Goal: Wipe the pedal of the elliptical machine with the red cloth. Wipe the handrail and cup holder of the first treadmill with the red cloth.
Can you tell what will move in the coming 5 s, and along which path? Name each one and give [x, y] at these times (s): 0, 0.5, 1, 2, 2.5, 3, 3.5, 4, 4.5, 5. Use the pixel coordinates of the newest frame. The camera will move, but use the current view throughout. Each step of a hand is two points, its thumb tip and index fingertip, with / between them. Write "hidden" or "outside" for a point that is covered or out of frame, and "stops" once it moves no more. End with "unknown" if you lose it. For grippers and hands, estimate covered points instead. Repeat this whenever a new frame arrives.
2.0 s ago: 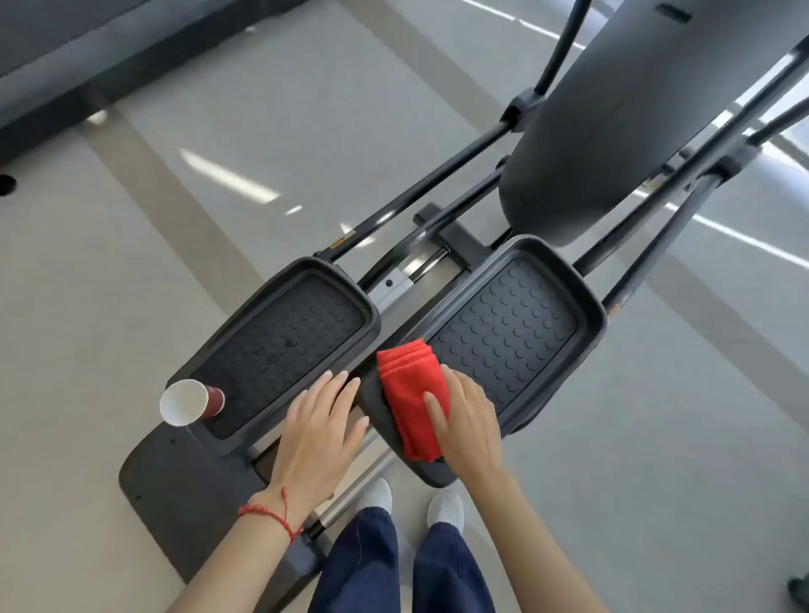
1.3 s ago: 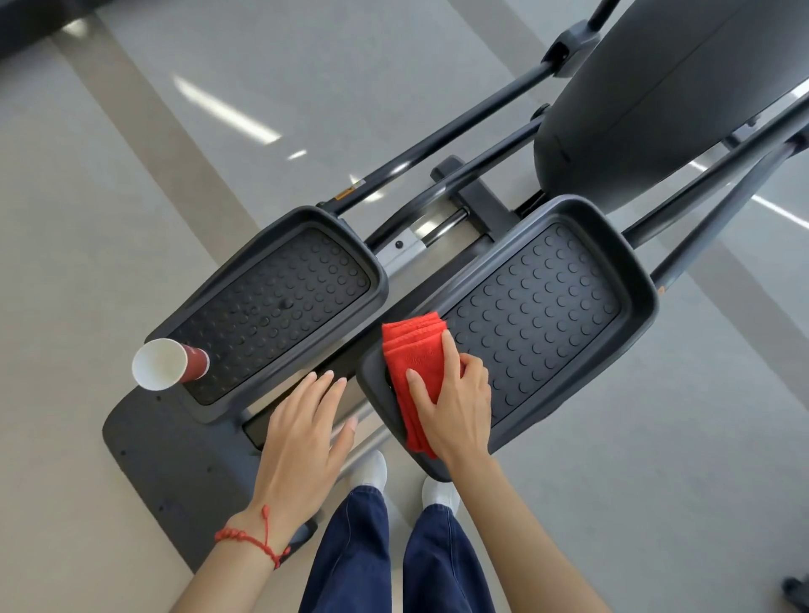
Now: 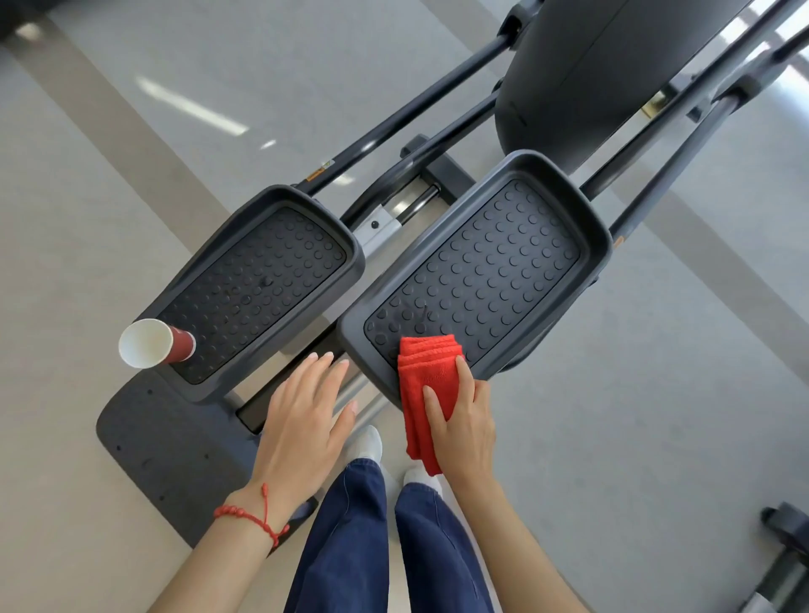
folded red cloth: [429, 397] [441, 457] [395, 541] outside outside outside outside outside outside outside
left hand: [353, 398]/[342, 365] [342, 487]/[323, 447] outside/[256, 609] outside outside outside outside outside outside outside
right hand: [428, 386]/[458, 356] [436, 444]/[456, 399] [386, 535]/[398, 468] outside outside outside outside outside outside outside

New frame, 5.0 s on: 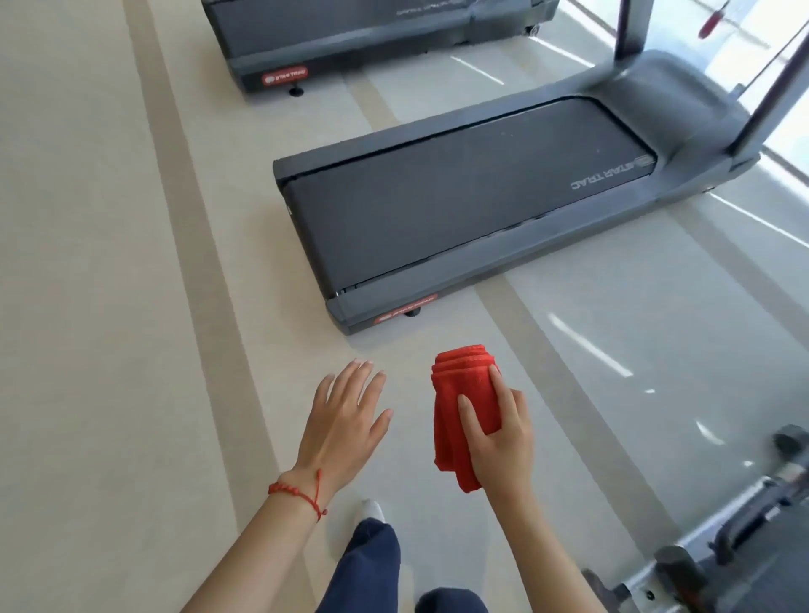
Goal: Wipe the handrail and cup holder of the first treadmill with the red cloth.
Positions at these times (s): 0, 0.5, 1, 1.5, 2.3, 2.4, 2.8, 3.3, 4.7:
folded red cloth: [464, 409] [569, 313] [659, 218] [672, 123] outside outside outside outside outside
left hand: [381, 415]/[375, 380] [502, 290]/[494, 268] [598, 179]/[580, 174] [619, 79]/[606, 80] outside outside outside outside outside
right hand: [462, 397]/[490, 365] [571, 303]/[605, 283] [662, 209]/[697, 190] [676, 114]/[715, 93] outside outside outside outside outside

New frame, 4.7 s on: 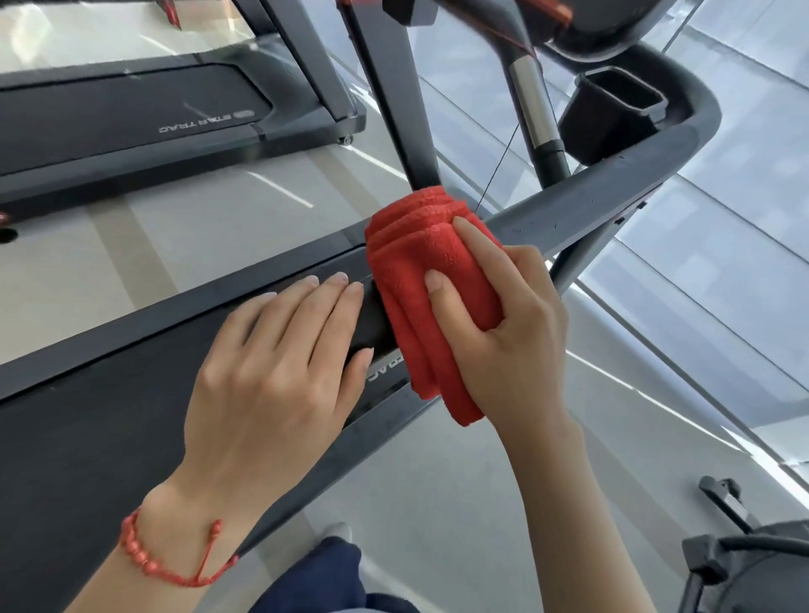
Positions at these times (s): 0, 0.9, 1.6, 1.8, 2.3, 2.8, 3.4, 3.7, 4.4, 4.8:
folded red cloth: [434, 294] [523, 248] [547, 235] [586, 212] [579, 221] [594, 204] [623, 185] [640, 174] [662, 167] [674, 159]
left hand: [353, 326]/[341, 278] [432, 289]/[415, 260] [493, 270]/[475, 240] [492, 266]/[475, 241] [542, 247]/[521, 215] [554, 240]/[527, 211] [576, 214]/[553, 193] [586, 207]/[560, 188] [604, 193]/[579, 177] [644, 174]/[617, 157]
right hand: [435, 271]/[457, 216] [519, 231]/[533, 184] [551, 218]/[552, 176] [588, 192]/[594, 155] [586, 201]/[585, 162] [595, 188]/[591, 153] [623, 165]/[613, 134] [636, 157]/[626, 127] [664, 146]/[651, 118] [676, 140]/[664, 113]

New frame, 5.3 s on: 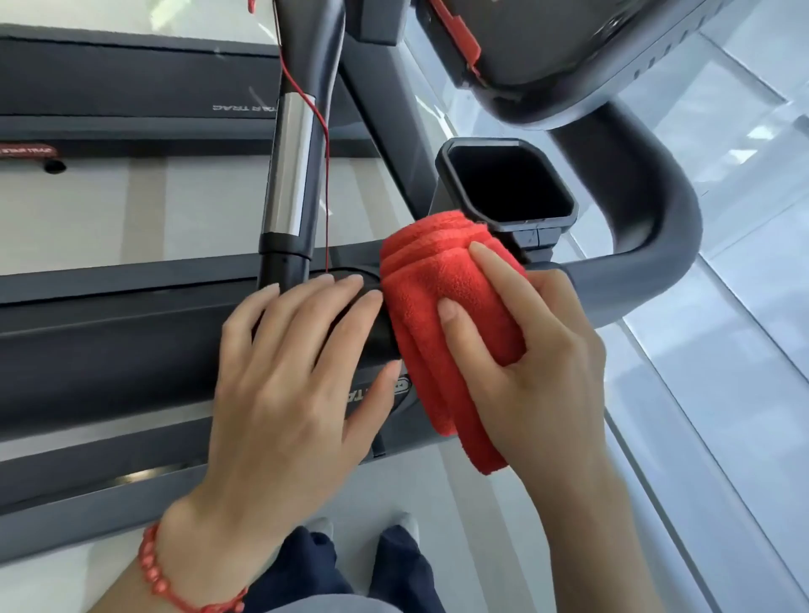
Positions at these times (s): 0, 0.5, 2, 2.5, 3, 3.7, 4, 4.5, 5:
folded red cloth: [453, 326] [542, 318] [528, 206] [502, 190] [535, 197] [562, 190] [558, 183] [663, 220] [665, 360]
left hand: [383, 336]/[359, 290] [456, 321]/[427, 288] [459, 293]/[434, 259] [461, 289]/[438, 255] [463, 287]/[440, 253] [460, 287]/[436, 255] [460, 287]/[431, 257] [504, 332]/[472, 284] [502, 446]/[464, 393]
right hand: [450, 299]/[473, 238] [542, 294]/[547, 237] [507, 185]/[476, 148] [477, 161]/[454, 132] [527, 186]/[503, 147] [550, 168]/[531, 138] [542, 158]/[524, 131] [665, 189]/[642, 144] [668, 340]/[658, 278]

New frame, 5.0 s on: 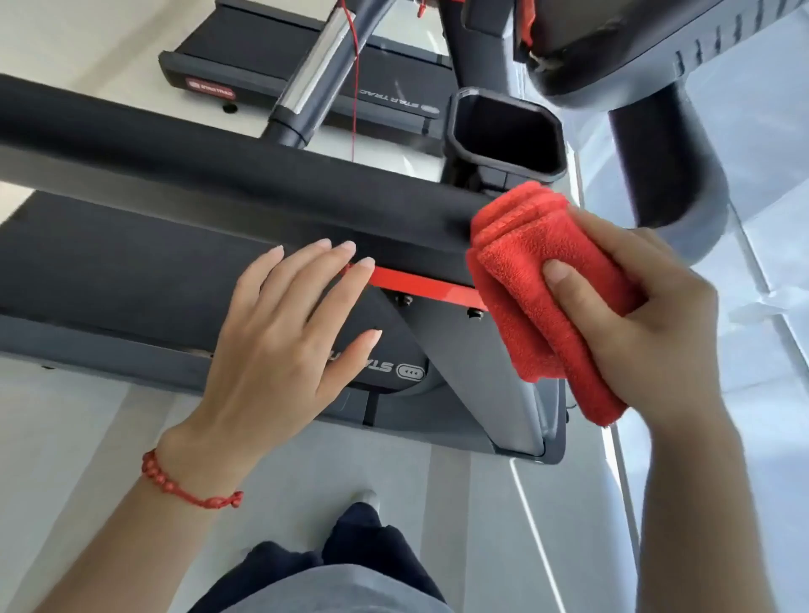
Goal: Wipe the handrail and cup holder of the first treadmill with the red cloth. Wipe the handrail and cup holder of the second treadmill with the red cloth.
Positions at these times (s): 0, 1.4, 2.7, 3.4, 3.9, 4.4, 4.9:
folded red cloth: [550, 291] outside outside outside outside outside outside
left hand: [367, 308]/[355, 254] outside outside outside outside outside outside
right hand: [552, 264]/[566, 205] outside outside outside outside outside outside

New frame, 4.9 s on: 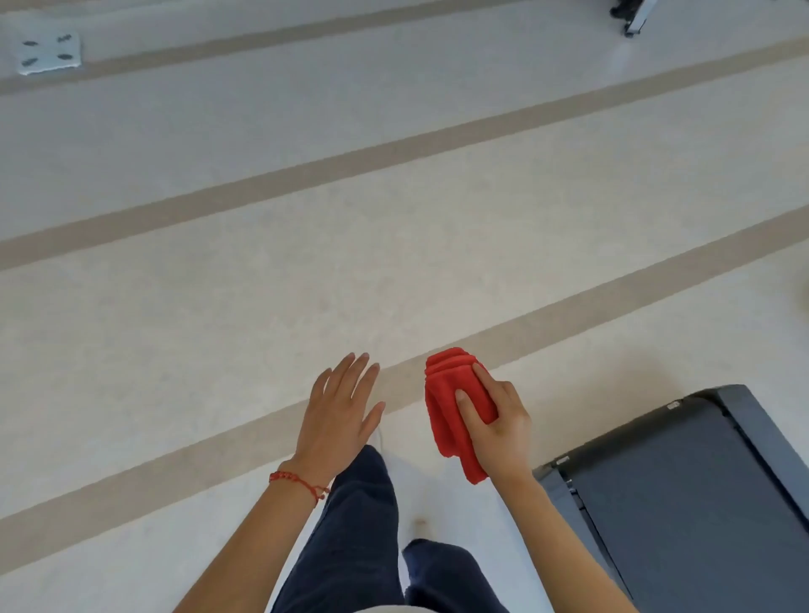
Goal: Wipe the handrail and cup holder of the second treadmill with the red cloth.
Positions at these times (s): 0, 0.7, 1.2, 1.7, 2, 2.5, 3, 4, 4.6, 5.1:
folded red cloth: [458, 407] [525, 339] [639, 325] [714, 266] [746, 232] outside outside outside outside outside
left hand: [376, 412]/[369, 374] [450, 314]/[461, 285] [572, 252]/[567, 243] [665, 192]/[653, 195] [718, 156]/[685, 172] outside/[767, 175] outside outside outside outside
right hand: [461, 392]/[474, 364] [536, 327]/[556, 315] [651, 316]/[674, 310] [730, 260]/[750, 262] [760, 227]/[781, 231] outside outside outside outside outside

